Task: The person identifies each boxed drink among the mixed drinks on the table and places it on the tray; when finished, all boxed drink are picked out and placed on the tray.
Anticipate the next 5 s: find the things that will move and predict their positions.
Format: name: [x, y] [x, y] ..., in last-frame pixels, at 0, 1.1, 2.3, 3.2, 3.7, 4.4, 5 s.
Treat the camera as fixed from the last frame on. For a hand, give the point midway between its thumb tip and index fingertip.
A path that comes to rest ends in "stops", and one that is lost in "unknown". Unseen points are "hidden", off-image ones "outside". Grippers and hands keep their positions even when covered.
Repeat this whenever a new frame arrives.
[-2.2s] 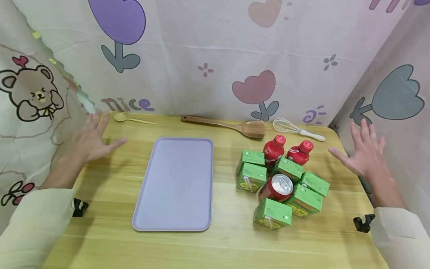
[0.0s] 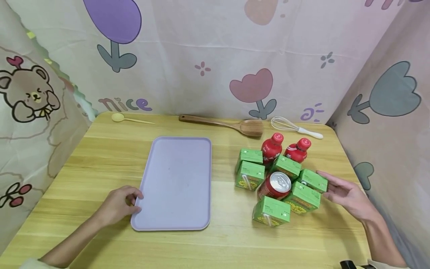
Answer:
green drink carton: [312, 181] [313, 179] [331, 163] [278, 154] [244, 159] [196, 164] [176, 154]
right hand: [320, 185] [313, 179] [339, 161] [283, 148] [244, 153] [191, 158] [168, 148]

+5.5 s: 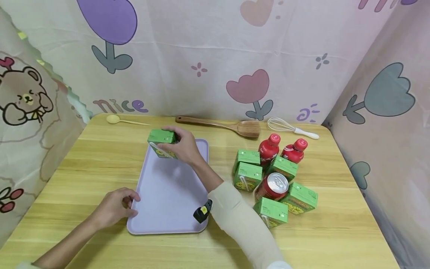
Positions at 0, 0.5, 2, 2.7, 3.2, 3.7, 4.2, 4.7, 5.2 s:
right hand: [154, 137] [150, 133] [150, 130] [154, 147] [216, 181] [263, 201] [272, 208] [271, 212] [269, 215]

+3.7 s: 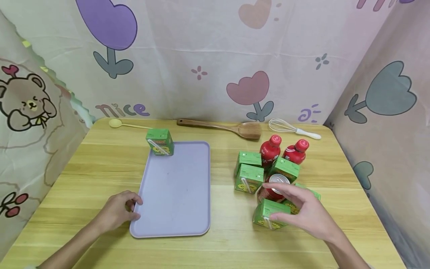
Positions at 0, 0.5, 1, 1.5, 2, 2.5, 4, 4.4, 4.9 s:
green drink carton: [270, 214] [270, 214] [270, 213] [270, 215] [270, 215] [270, 216] [229, 189] [207, 173] [193, 158]
right hand: [265, 202] [274, 210] [273, 213] [272, 216] [270, 216] [270, 216] [224, 188] [201, 171] [186, 153]

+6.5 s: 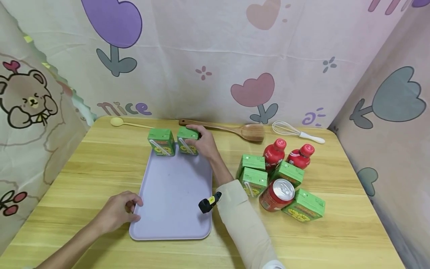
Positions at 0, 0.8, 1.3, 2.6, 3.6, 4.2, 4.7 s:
right hand: [181, 134] [179, 133] [184, 131] [312, 191] [306, 204] [306, 204] [310, 203]

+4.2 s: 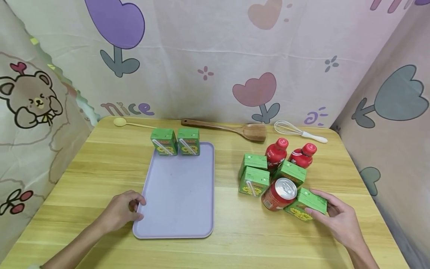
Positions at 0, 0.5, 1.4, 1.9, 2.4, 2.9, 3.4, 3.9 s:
green drink carton: [307, 204] [311, 204] [313, 213] [300, 217] [265, 207] [232, 193] [206, 180] [183, 168]
right hand: [308, 203] [312, 202] [317, 210] [304, 217] [263, 208] [227, 192] [198, 176] [174, 164]

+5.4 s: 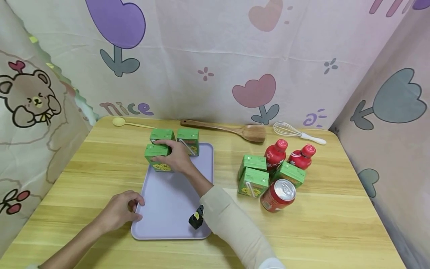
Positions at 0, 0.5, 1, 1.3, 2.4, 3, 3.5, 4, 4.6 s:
right hand: [147, 152] [147, 153] [167, 163] [215, 170] [293, 174] [297, 179] stops

